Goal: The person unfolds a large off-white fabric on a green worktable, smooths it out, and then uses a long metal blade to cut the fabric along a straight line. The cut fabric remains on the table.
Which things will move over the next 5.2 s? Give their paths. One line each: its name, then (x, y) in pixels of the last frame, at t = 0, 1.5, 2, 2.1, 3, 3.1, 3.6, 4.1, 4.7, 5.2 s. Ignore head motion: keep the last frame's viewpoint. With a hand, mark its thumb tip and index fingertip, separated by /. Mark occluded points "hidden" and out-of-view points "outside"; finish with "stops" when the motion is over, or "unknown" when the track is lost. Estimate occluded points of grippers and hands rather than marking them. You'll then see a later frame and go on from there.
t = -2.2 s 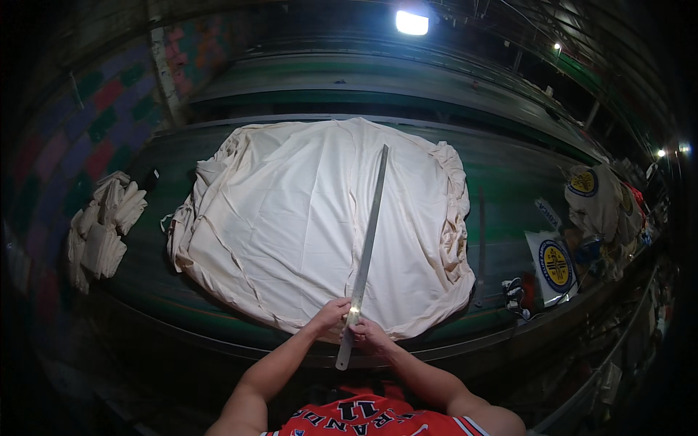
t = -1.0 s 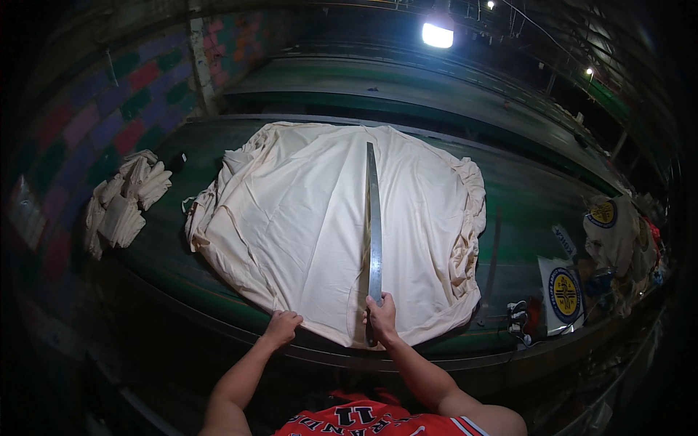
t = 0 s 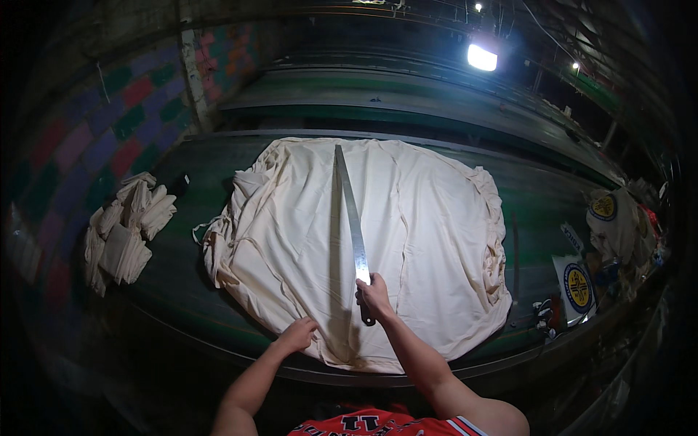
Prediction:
long metal ruler blade: (357, 232) (338, 235) (353, 214) (355, 223) (381, 231) (381, 223) (389, 227) (426, 236) (396, 241) (393, 230)
thin off-white fabric strip: (404, 240) (404, 240) (404, 240) (404, 240) (404, 240) (404, 240) (404, 240) (387, 243) (319, 218) (303, 214)
left hand: (313, 333)/(317, 328) (314, 348)/(322, 339) (328, 354)/(332, 346) (341, 355)/(346, 345) (392, 362)/(391, 360) (391, 364)/(391, 361) (397, 333)/(392, 322) (356, 294)/(356, 294) (257, 282)/(266, 283) (236, 283)/(244, 283)
right hand: (357, 281)/(361, 279) (337, 292)/(339, 281) (351, 259)/(353, 251) (351, 273)/(353, 263) (381, 283)/(380, 274) (381, 272)/(380, 264) (389, 274)/(389, 268) (428, 305)/(428, 292) (400, 298)/(401, 288) (398, 285)/(397, 276)

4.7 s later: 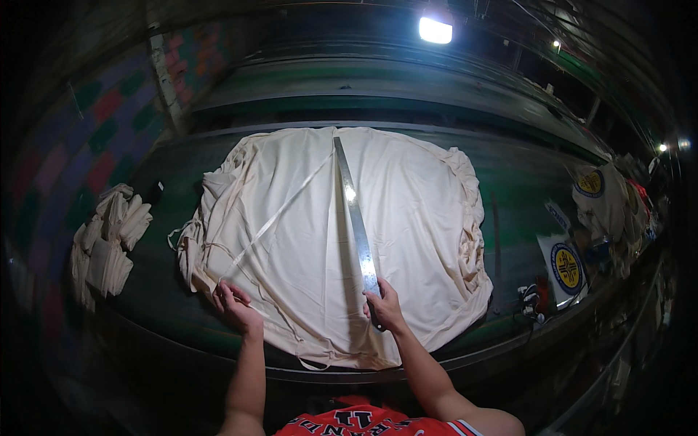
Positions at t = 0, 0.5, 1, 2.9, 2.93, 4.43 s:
long metal ruler blade: (360, 232) (358, 221) (354, 221) (319, 222) (319, 223) (324, 209)
thin off-white fabric strip: (278, 215) (263, 212) (255, 206) (257, 216) stops
left hand: (220, 284)/(228, 285) (202, 287)/(210, 286) (189, 274)/(196, 271) (196, 271)/(200, 274) (197, 271)/(200, 275) (225, 284)/(228, 287)
right hand: (368, 292)/(369, 280) (367, 277)/(367, 268) (363, 277)/(363, 268) (320, 279)/(322, 271) (320, 281)/(321, 273) (325, 262)/(326, 257)

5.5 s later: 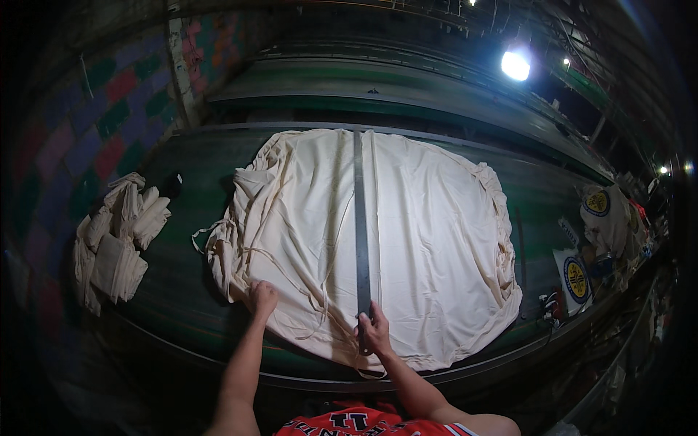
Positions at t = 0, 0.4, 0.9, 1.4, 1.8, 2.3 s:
long metal ruler blade: (362, 242) (310, 248) (292, 217) (285, 220) (324, 246) (438, 260)
large off-white fabric: (368, 244) (363, 243) (351, 242) (342, 242) (356, 243) (379, 248)
left hand: (273, 289)/(271, 288) (244, 283)/(230, 274) (225, 300)/(222, 288) (218, 314)/(209, 301) (318, 331)/(322, 327) (408, 362)/(417, 339)
right hand: (361, 314)/(363, 302) (328, 315)/(326, 304) (307, 266)/(305, 261) (301, 274)/(299, 269) (341, 316)/(341, 302) (429, 321)/(430, 309)

